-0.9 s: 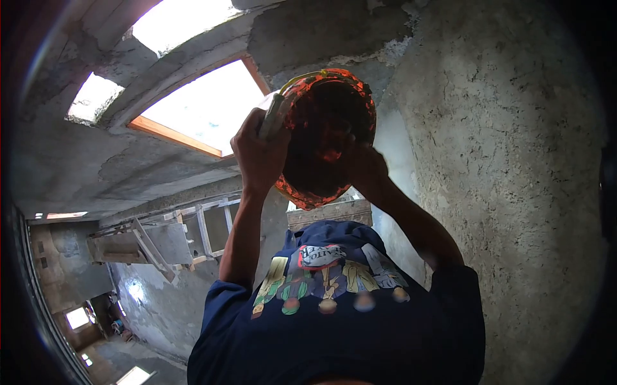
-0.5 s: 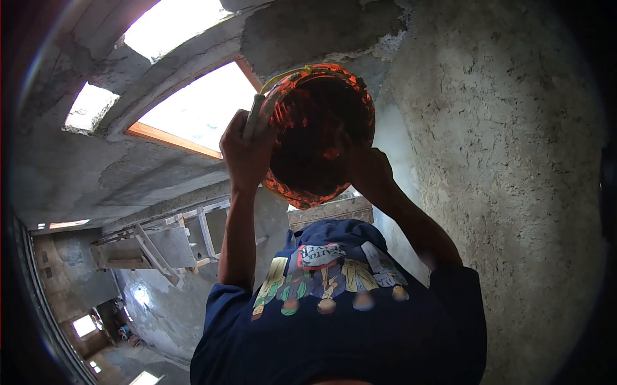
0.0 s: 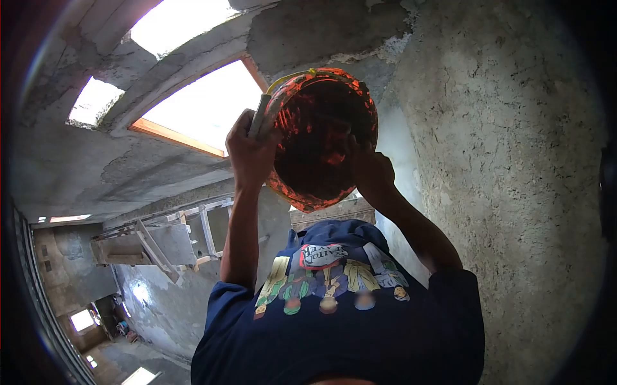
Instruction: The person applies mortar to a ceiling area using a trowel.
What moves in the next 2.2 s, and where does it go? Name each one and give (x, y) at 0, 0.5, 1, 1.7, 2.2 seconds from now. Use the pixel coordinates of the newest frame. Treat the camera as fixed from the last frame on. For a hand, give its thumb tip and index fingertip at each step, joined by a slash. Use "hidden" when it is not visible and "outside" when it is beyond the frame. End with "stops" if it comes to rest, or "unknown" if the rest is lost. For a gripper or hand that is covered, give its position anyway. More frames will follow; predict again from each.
orange mortar bucket: (319, 138) (321, 146) (317, 152) (318, 153) (320, 158)
mortar trowel: (343, 138) (331, 174) (314, 181) (346, 168) (330, 180)
left hand: (274, 130)/(267, 130) (282, 145)/(274, 140) (272, 154)/(268, 145) (277, 145)/(269, 143) (283, 147)/(276, 144)
right hand: (358, 161)/(355, 134) (340, 184)/(337, 167) (325, 176)/(319, 191) (356, 194)/(355, 175) (345, 199)/(343, 190)

